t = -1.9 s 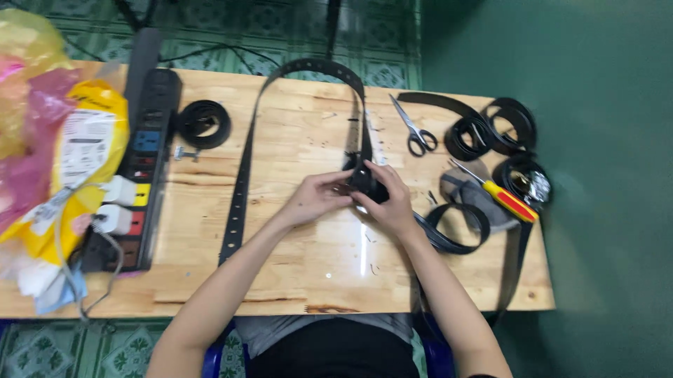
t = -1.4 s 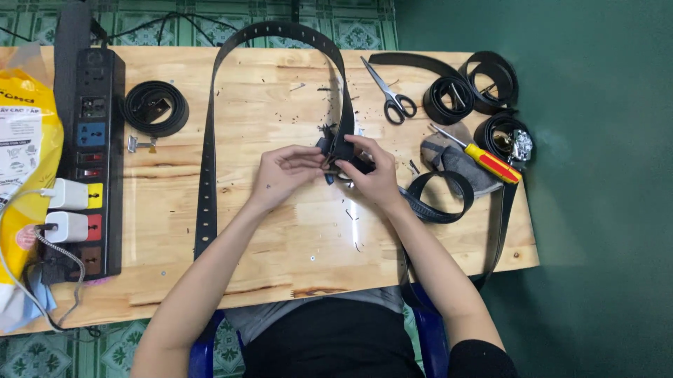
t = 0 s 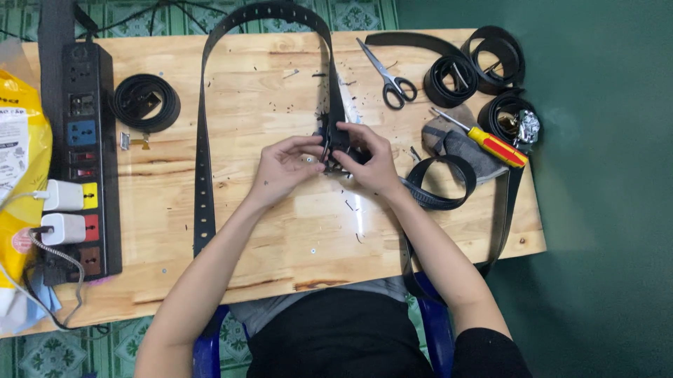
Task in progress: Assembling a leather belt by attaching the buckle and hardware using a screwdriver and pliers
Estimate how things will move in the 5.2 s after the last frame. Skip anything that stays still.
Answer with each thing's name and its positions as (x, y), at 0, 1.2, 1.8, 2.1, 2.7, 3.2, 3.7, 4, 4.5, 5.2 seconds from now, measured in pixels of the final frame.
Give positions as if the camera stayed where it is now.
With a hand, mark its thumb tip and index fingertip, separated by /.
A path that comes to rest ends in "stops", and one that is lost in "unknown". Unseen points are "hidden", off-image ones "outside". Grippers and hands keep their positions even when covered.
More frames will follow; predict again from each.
left hand: (325, 170)/(320, 139) (325, 167)/(324, 145) (329, 168)/(326, 149) (329, 167)/(326, 149) (322, 160)/(323, 144) stops

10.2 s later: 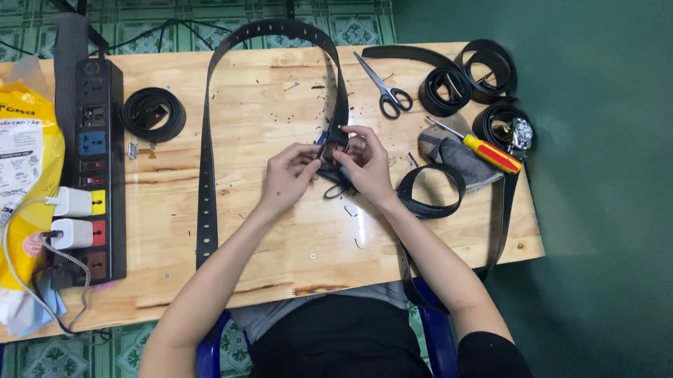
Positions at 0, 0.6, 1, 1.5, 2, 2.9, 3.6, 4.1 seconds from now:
left hand: (319, 164)/(322, 151) (327, 168)/(329, 149) (330, 171)/(329, 153) (324, 164)/(327, 146) (328, 169)/(327, 152) (325, 169)/(322, 148) (282, 144)/(290, 130) (271, 139)/(278, 121)
right hand: (337, 153)/(346, 127) (338, 154)/(347, 130) (335, 155)/(346, 132) (339, 150)/(345, 128) (336, 154)/(345, 133) (337, 151)/(345, 132) (361, 141)/(356, 128) (380, 134)/(378, 127)

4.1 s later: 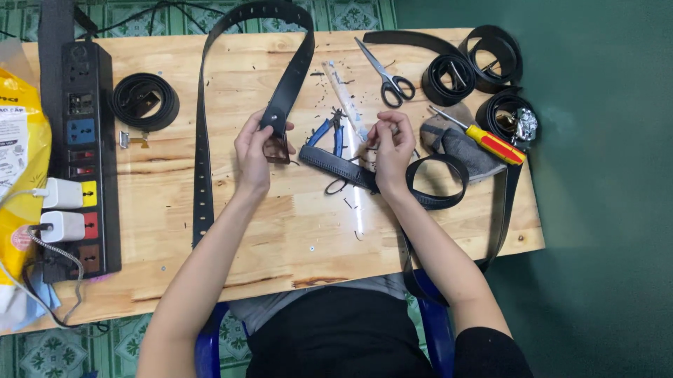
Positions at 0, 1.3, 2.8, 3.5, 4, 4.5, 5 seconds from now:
small black leather keeper loop: hidden (335, 155) (320, 158) (336, 126) (351, 133) stops
left hand: (269, 128)/(276, 109) (294, 137)/(291, 106) (309, 145)/(305, 117) (304, 160)/(322, 136) (290, 153)/(310, 136) (279, 140)/(290, 131) (269, 136)/(278, 127)
right hand: (382, 123)/(379, 116) (330, 165)/(341, 149) (321, 169)/(328, 148) (336, 146)/(338, 135) (351, 137)/(351, 123) (383, 124)/(381, 110) (372, 130)/(369, 127)

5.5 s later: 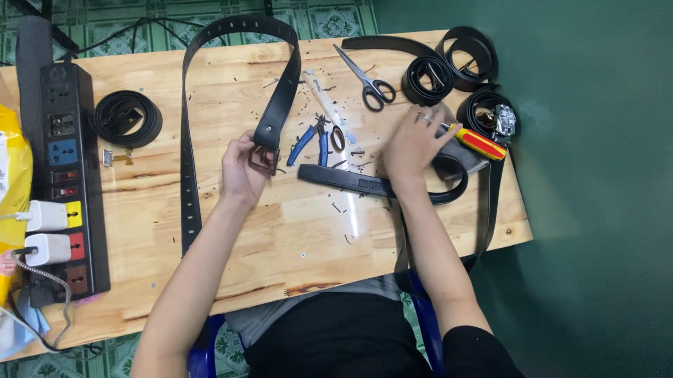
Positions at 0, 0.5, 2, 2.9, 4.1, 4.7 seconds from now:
black perforated leather belt with buckle: (229, 25) (225, 21) (215, 22) (214, 24) (217, 22) (219, 22)
yellow and red screwdriver: (466, 136) (451, 135) (367, 144) (331, 161) stops
left hand: (251, 145)/(259, 135) (291, 155)/(281, 138) (285, 144)/(280, 128) (271, 136)/(269, 120) (280, 144)/(273, 124) (275, 142)/(270, 122)
right hand: (411, 120)/(414, 111) (398, 109)/(395, 103) (383, 136)/(391, 104) (334, 177)/(322, 113) (343, 162)/(331, 154) (338, 163)/(334, 154)

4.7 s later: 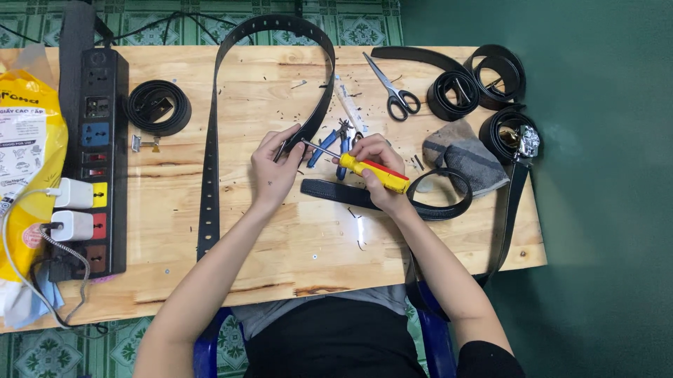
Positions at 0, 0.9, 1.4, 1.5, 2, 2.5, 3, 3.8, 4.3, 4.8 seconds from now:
yellow and red screwdriver: (359, 166) (351, 159) (345, 151) (344, 147) (336, 153) (342, 148) (344, 148) (349, 137) (348, 143) (346, 144)
left hand: (300, 143)/(298, 123) (292, 142)/(287, 121) (280, 134)/(277, 121) (275, 132)/(277, 119) (267, 130)/(265, 117) (273, 131)/(271, 118) stops
right hand: (362, 169)/(358, 159) (346, 165)/(362, 154) (376, 147)/(367, 145) (373, 147)/(369, 140) (353, 160)/(358, 135) (367, 145)/(369, 127) (370, 151)/(376, 124) (365, 153)/(381, 124) (376, 143)/(374, 123) (376, 139)/(375, 120)

